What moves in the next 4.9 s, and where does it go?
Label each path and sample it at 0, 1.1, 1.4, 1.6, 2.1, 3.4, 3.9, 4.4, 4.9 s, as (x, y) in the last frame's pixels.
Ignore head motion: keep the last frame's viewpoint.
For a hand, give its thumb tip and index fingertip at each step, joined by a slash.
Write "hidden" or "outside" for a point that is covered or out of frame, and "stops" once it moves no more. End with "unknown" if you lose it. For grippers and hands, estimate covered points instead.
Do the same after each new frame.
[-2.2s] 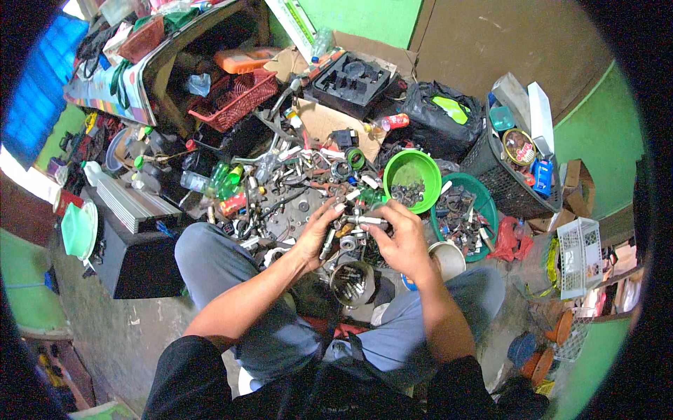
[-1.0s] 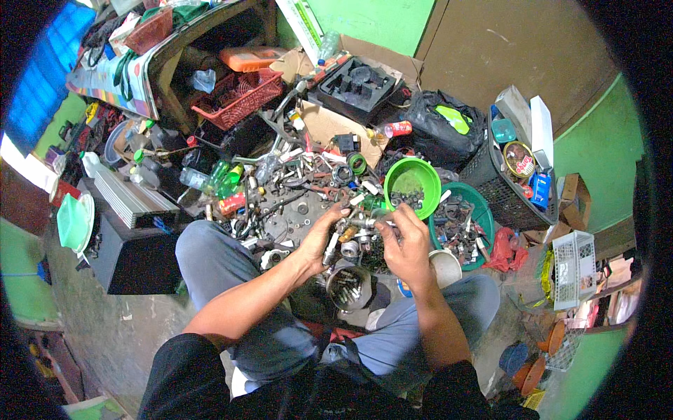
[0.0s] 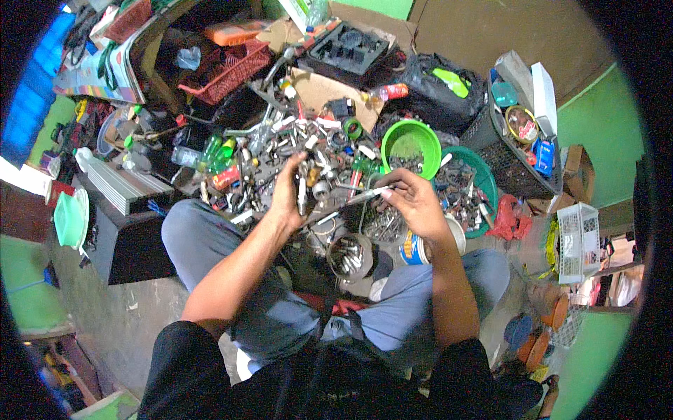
handful of small metal parts: (318, 184) (323, 197) (340, 210) (346, 223) (348, 225) (349, 217) (361, 191) (356, 177) (352, 164)
white spark plug: (302, 193) (304, 206) (314, 220) (322, 230) (326, 229) (325, 225) (344, 197) (339, 188) (334, 186)
metal fitting with white connector: (322, 191) (324, 205) (348, 218) (353, 233) (356, 235) (345, 228) (361, 200) (361, 187) (357, 178)
small metal nut: hidden hidden hidden (351, 193) (366, 192) (428, 160) (421, 163) hidden hidden
left hand: (302, 154)/(322, 157) (310, 164)/(325, 165) (334, 186)/(345, 175) (349, 203)/(352, 186) (356, 205)/(357, 182) (353, 194)/(352, 181) (358, 162)/(368, 169) (342, 149)/(357, 154) (332, 145)/(352, 148)
right hand: (384, 192)/(379, 185) (357, 230)/(357, 225) (369, 182)/(366, 177) (362, 193)/(362, 180) (375, 194)/(383, 185) (431, 158)/(429, 154) (422, 159)/(428, 160) (404, 139)/(402, 133) (350, 183)/(376, 170)

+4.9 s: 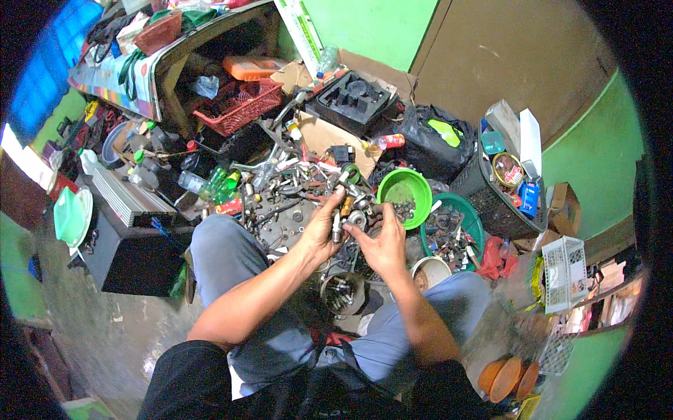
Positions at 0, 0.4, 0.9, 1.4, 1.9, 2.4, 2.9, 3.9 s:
handful of small metal parts: (354, 207) (342, 200) (351, 195) (384, 196) (394, 204) (395, 204) (360, 197) (356, 204)
white spark plug: (336, 225) (326, 220) (332, 222) (365, 213) (377, 215) (379, 215) (347, 215) (358, 219)
metal fitting with white connector: (357, 219) (359, 218) (447, 202) (469, 189) (450, 216) hidden hidden hidden
left hand: (338, 188)/(355, 192) (324, 181)/(344, 183) (331, 179)/(347, 175) (376, 178)/(381, 181) (389, 189)/(393, 196) (391, 185)/(400, 191) (343, 182)/(358, 184) (354, 195)/(348, 183)
right hand: (352, 223)/(375, 212) (360, 227)/(368, 215) (447, 214)/(459, 195) (466, 194)/(475, 187) (432, 229)/(438, 224) (443, 192)/(443, 186) (358, 223)/(364, 221) (358, 221)/(360, 228)

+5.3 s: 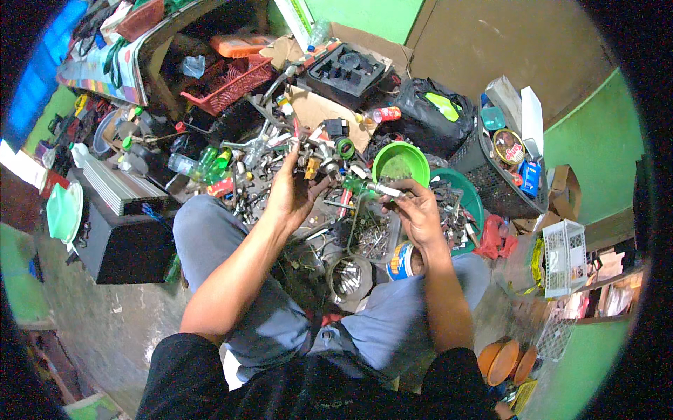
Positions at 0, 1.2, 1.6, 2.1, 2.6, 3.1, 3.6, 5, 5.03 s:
handful of small metal parts: (317, 164) (295, 193) (296, 188) (306, 199) (311, 203) (329, 212) (334, 216) (323, 210) (323, 211)
left hand: (296, 144)/(313, 142) (279, 171)/(294, 174) (282, 166)/(298, 166) (292, 177)/(310, 176) (296, 179)/(320, 176) (321, 185)/(340, 187) (314, 174)/(346, 197) (325, 192)/(327, 197) (325, 192)/(327, 196)
right hand: (396, 193)/(390, 185) (321, 245)/(321, 245) (317, 244)/(317, 233) (346, 267)/(346, 257) (353, 268)/(353, 264) (365, 203)/(365, 199) (350, 199)/(354, 209) (350, 210)/(357, 232) (349, 210)/(357, 233)

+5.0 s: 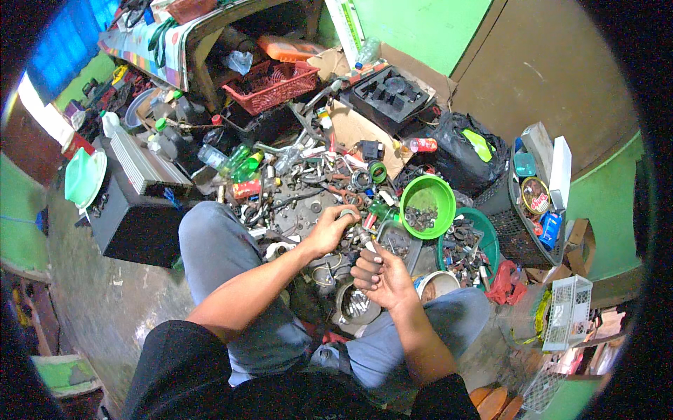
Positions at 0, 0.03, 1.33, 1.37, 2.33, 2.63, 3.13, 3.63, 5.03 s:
handful of small metal parts: (349, 233) (350, 234) (335, 224) (336, 224) (354, 249) (356, 249) (356, 246) (354, 246) (354, 236)
white spark plug: (368, 243) (369, 244) (362, 298) (362, 298) hidden hidden hidden hidden hidden
left hand: (356, 216)/(356, 220) (355, 215)/(356, 220) (331, 199)/(339, 204) (331, 199)/(340, 204) (355, 213)/(369, 224) (357, 214)/(368, 230) (363, 218)/(363, 229) (360, 210)/(360, 224) (352, 201)/(363, 223)
right hand: (377, 238)/(381, 261) (376, 238)/(379, 262) (370, 296)/(368, 292) (369, 297)/(366, 293) (371, 253)/(376, 240) (365, 259)/(373, 242) (365, 260)/(366, 248) (400, 235)/(400, 227) (367, 251)/(374, 237)

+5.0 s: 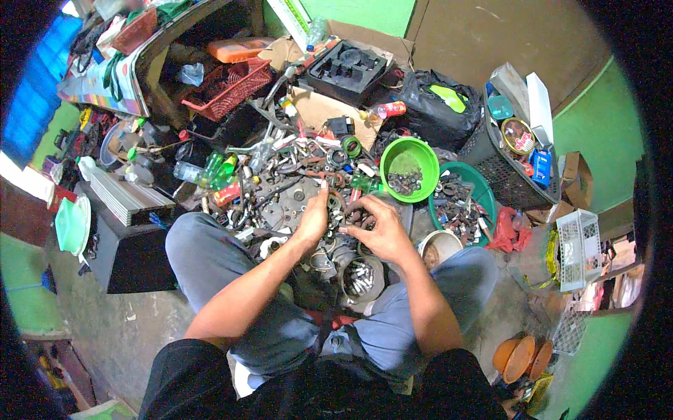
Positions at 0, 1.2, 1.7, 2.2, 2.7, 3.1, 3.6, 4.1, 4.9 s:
left hand: (324, 181)/(342, 201) (338, 188)/(335, 214) (336, 184)/(342, 208) (333, 186)/(340, 198) (341, 191)/(353, 205) (344, 193)/(357, 204) (342, 187)/(355, 198) (323, 189)/(339, 197) (327, 188)/(348, 197)
right hand: (350, 227)/(353, 211) (352, 225)/(358, 223) (370, 227)/(369, 225) (386, 220)/(389, 210) (357, 228)/(358, 220) (362, 222)/(360, 219) (411, 192)/(409, 189) (403, 215)/(408, 210) (410, 199)/(412, 196)

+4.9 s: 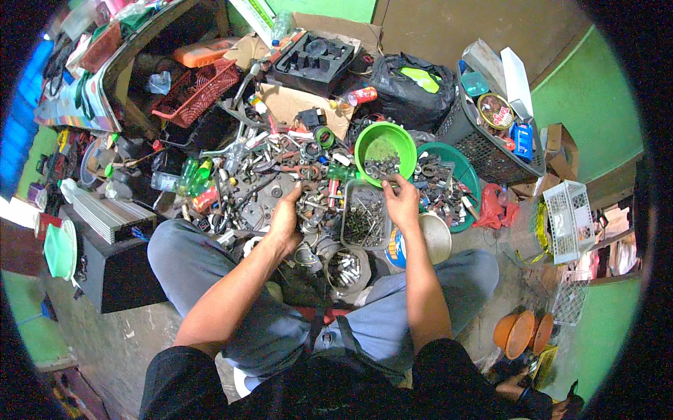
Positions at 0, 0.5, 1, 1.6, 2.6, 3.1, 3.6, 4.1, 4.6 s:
handful of small metal parts: (313, 212) (323, 216) (332, 225) (333, 224) (328, 219) (367, 210) (377, 203) (352, 201) (324, 202)
round white cap: hidden (327, 192) (338, 204) (346, 201) (423, 171) (458, 172) hidden hidden hidden
left hand: (299, 182)/(322, 189) (315, 185)/(336, 194) (328, 194)/(341, 206) (332, 194)/(339, 205) (329, 195)/(344, 201) (367, 186)/(379, 194) (376, 180)/(389, 186) (348, 176)/(366, 178) (314, 178)/(336, 172)
right hand: (386, 184)/(389, 181) (372, 191)/(371, 189) (348, 206)/(347, 195) (350, 200)/(352, 198) (442, 166)/(436, 160) (458, 171)/(459, 167) (439, 210)/(441, 205) (420, 173)/(419, 167) (350, 193)/(343, 172)

